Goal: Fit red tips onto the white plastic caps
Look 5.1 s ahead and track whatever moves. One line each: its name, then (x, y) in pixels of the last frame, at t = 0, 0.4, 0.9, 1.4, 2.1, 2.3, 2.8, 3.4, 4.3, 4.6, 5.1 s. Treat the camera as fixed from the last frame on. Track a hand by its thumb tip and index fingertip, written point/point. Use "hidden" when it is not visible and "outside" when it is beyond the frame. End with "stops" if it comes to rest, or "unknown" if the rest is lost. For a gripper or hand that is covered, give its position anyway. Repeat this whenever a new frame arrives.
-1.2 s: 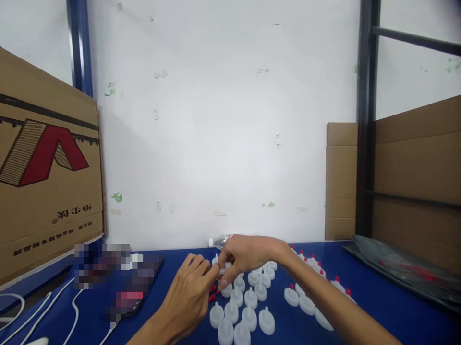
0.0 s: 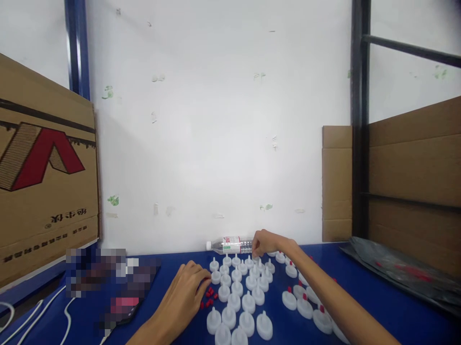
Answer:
white plastic cap: (257, 252) (271, 240) (272, 252) (264, 224) (217, 263) (215, 272) (217, 277) (250, 217) (267, 242) (281, 258) (276, 259)
small red tip: hidden hidden hidden hidden (209, 260) (206, 270) hidden hidden hidden hidden hidden
left hand: (208, 278)/(213, 284) (202, 282)/(210, 289) (203, 271)/(212, 272) (201, 270)/(211, 254) (209, 269)/(209, 263) (206, 270)/(207, 285) (215, 267)/(210, 288) (200, 250)/(194, 273) (216, 290)/(217, 300) (215, 296)/(216, 304) (211, 299)/(217, 305)
right hand: (252, 255)/(252, 251) (265, 239)/(264, 234) (270, 255)/(269, 250) (259, 231)/(260, 228) (215, 271)/(215, 264) (214, 281)/(214, 274) (218, 285)/(213, 276) (249, 220)/(245, 218) (263, 250)/(263, 246) (276, 243)/(277, 239) (274, 246)/(274, 243)

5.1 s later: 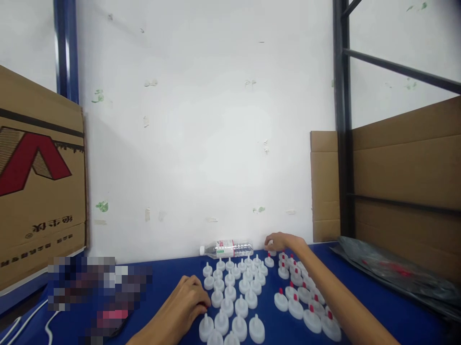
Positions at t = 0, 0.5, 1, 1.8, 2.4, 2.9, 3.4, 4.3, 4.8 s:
white plastic cap: hidden (260, 227) (221, 273) (222, 258) (266, 250) (260, 249) (264, 240) hidden hidden
left hand: (204, 306)/(211, 311) (203, 290)/(205, 299) (206, 282)/(208, 269) (200, 264)/(189, 289) (207, 285)/(208, 301) (202, 295)/(211, 294) (208, 307)/(215, 315) (209, 289)/(207, 304) (210, 294)/(219, 290)
right hand: (267, 249)/(268, 245) (256, 227)/(256, 226) (227, 283)/(221, 278) (231, 267)/(219, 266) (259, 247)/(258, 243) (256, 252)/(255, 249) (259, 246)/(258, 243) (278, 247)/(281, 258) (257, 266)/(254, 262)

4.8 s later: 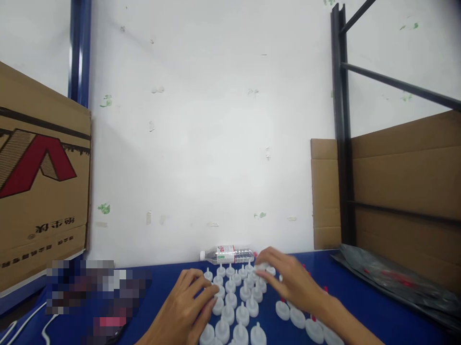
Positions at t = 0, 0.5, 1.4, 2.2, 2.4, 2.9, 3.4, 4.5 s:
white plastic cap: (261, 269) (232, 323) (260, 276) (261, 296) (267, 282) hidden hidden hidden
white plastic cap: (282, 310) (282, 310) (282, 310) (282, 310) (282, 310) (282, 306) (256, 293) (267, 267)
left hand: (213, 300)/(221, 296) (226, 317)/(225, 323) (207, 306)/(214, 312) (207, 313)/(215, 316) (208, 311)/(214, 311) (205, 293)/(212, 297) (216, 301)/(223, 294) (206, 276)/(201, 292)
right hand: (260, 273)/(256, 268) outside/(235, 339) (258, 276)/(256, 281) (260, 303)/(260, 301) (263, 291)/(266, 287) (288, 314)/(278, 303) (257, 302)/(253, 292) (265, 267)/(260, 263)

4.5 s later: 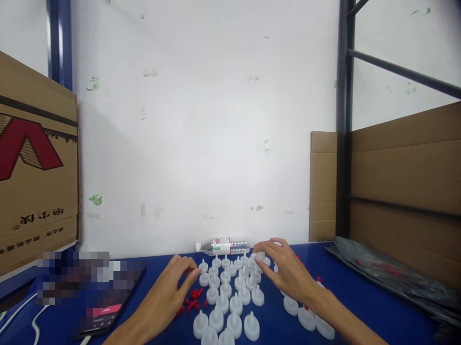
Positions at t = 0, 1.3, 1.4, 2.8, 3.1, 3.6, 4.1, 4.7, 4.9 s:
white plastic cap: (261, 259) (267, 269) (267, 270) hidden hidden hidden hidden hidden hidden
white plastic cap: hidden hidden hidden (279, 273) (275, 254) (237, 315) (235, 316) (270, 255) (272, 264)
left hand: (200, 268)/(195, 283) (206, 307)/(211, 307) (205, 306)/(210, 306) (199, 285)/(210, 274) (197, 279)/(208, 271) (223, 304)/(230, 298) (224, 309)/(222, 328) (192, 269)/(192, 279) (188, 282)/(202, 280)
right hand: (260, 259)/(255, 255) (264, 265)/(268, 276) (265, 268)/(268, 278) (278, 276)/(278, 274) (274, 254)/(273, 249) (236, 325)/(233, 311) (231, 333)/(230, 318) (270, 254)/(266, 253) (270, 262)/(270, 262)

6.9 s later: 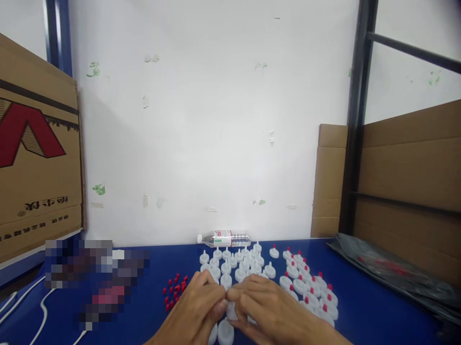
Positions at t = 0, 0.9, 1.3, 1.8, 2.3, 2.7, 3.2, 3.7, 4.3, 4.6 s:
white plastic cap: hidden hidden hidden hidden hidden (233, 310) (233, 311) (232, 306) (230, 305) (246, 266)
left hand: (226, 301)/(218, 323) (200, 276)/(207, 276) (205, 293)/(207, 290) (200, 290)/(208, 292) (200, 272)/(207, 272) (219, 299)/(222, 295) (226, 307)/(227, 298) (216, 296)/(223, 299) (216, 293)/(219, 304) (186, 255)/(191, 262)

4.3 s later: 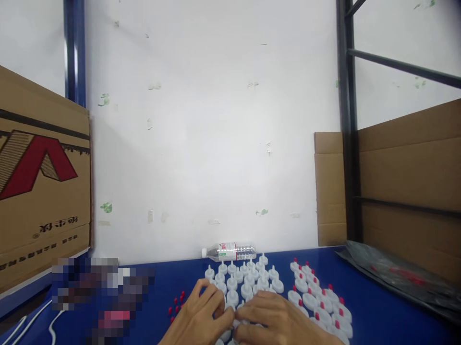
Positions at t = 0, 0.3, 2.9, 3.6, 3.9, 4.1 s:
white plastic cap: (237, 324) (252, 281) hidden hidden hidden hidden
left hand: (223, 311)/(226, 323) (191, 272)/(196, 279) (224, 314)/(219, 334) (204, 293)/(213, 299) (210, 298)/(212, 306) (211, 307)/(213, 314)
right hand: outside/(239, 339) (259, 289)/(254, 290) (246, 318)/(244, 326) (279, 257)/(277, 266) (278, 257)/(285, 274) (277, 258)/(286, 278)

